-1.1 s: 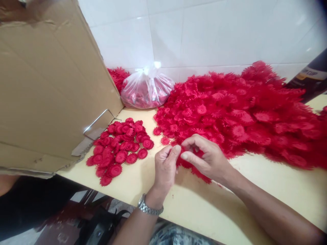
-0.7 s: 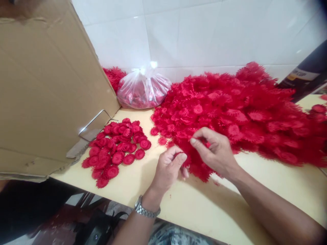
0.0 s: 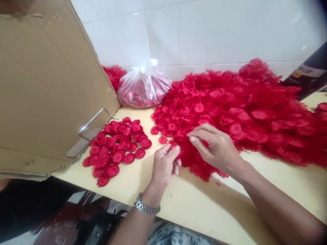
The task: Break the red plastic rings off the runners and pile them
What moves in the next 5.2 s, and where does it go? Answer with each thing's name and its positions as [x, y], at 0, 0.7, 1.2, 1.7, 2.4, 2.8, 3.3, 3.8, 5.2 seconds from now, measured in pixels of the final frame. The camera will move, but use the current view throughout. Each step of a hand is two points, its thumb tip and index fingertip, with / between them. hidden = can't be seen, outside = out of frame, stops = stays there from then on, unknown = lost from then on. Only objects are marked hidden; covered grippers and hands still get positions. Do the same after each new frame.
red fringed plastic ring stack: [176, 147] [183, 151] [180, 150] [176, 146] [180, 156] [182, 153] [181, 148] [180, 151] hidden
left hand: [179, 146]/[177, 155] [188, 152]/[185, 159] [185, 149]/[185, 156] [179, 147]/[176, 161] [174, 146]/[181, 163] [176, 148]/[178, 164] [185, 153]/[183, 158] [179, 149]/[179, 155] unknown
right hand: [192, 139]/[187, 141] [193, 143]/[191, 148] [211, 125]/[206, 124] [192, 142]/[186, 143] [182, 153]/[184, 158] [182, 149]/[183, 152] [185, 147]/[192, 155] [182, 149]/[183, 151] [148, 152]/[148, 122]

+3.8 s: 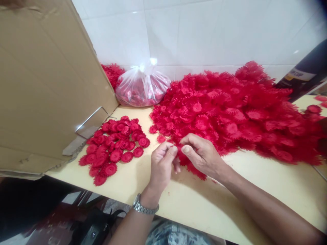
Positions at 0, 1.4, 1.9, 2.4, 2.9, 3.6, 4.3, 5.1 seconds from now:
red fringed plastic ring stack: [178, 149] hidden hidden hidden [160, 155] [177, 154] [178, 169] [175, 165]
right hand: [180, 147]/[181, 149] [147, 148]/[147, 120] [144, 148]/[145, 119] [150, 142]/[149, 117] [167, 147]/[163, 142] [176, 155]/[176, 157] [179, 159]/[180, 161] [197, 142]/[190, 137]

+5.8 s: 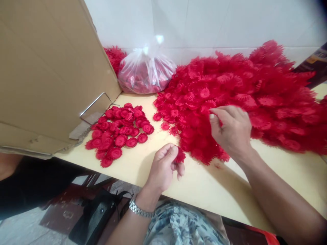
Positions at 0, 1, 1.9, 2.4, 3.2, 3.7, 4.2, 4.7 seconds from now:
red fringed plastic ring stack: [179, 156] [180, 149] [178, 149] [177, 156] [180, 145] [183, 146] [185, 152] [175, 149]
left hand: [180, 147]/[176, 158] [178, 146]/[179, 157] [178, 144]/[176, 154] [173, 140]/[175, 156] [174, 144]/[177, 160] [169, 145]/[174, 155] [182, 150]/[183, 148] [165, 145]/[163, 148]
right hand: [210, 118]/[207, 116] [181, 147]/[183, 151] [195, 132]/[189, 129] [178, 150]/[181, 153] [180, 146]/[182, 141] [183, 143]/[186, 151] [181, 143]/[192, 156] [181, 151]/[186, 155]

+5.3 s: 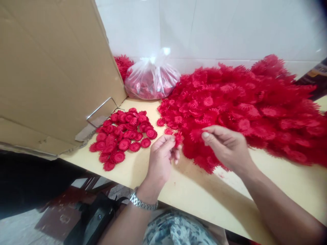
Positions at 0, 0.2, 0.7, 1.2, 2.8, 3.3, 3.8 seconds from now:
red fringed plastic ring stack: hidden hidden hidden [167, 142] [191, 165] [192, 166] [193, 163]
left hand: [178, 138]/[177, 141] [198, 119]/[197, 115] [147, 136]/[144, 140] [159, 143]/[160, 151] [195, 161]/[192, 156] [194, 160]/[196, 156] [184, 151]/[197, 152]
right hand: [205, 133]/[201, 136] [223, 112]/[224, 101] [208, 133]/[204, 128] [191, 150]/[187, 144] unknown

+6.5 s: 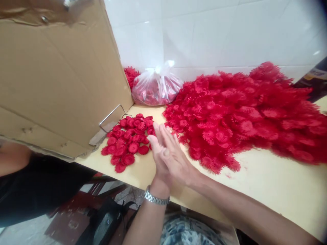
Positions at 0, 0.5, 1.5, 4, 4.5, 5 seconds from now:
left hand: [152, 137]/[172, 125] [148, 132]/[165, 119] [152, 138]/[173, 122] unknown
right hand: [158, 146]/[157, 124] [158, 130]/[162, 115] [172, 120]/[172, 112] [149, 156]/[146, 129] [146, 158]/[144, 130] [175, 142]/[169, 138]

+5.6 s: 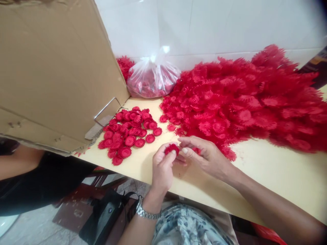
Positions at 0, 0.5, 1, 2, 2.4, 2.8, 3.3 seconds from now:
red fringed plastic ring stack: [172, 150] [183, 156] [181, 157] [194, 159] [192, 154] [193, 158] [183, 156]
left hand: [177, 150]/[179, 146] [187, 155]/[186, 148] [184, 151]/[184, 154] [196, 149]/[194, 158] [199, 153]/[196, 155] [196, 153]/[194, 161] [189, 151]/[186, 159]
right hand: [183, 150]/[177, 143] [187, 153]/[189, 158] [189, 149]/[189, 154] [201, 144]/[203, 152] [206, 141]/[209, 149] [230, 111]/[227, 113] [217, 123]/[209, 118]

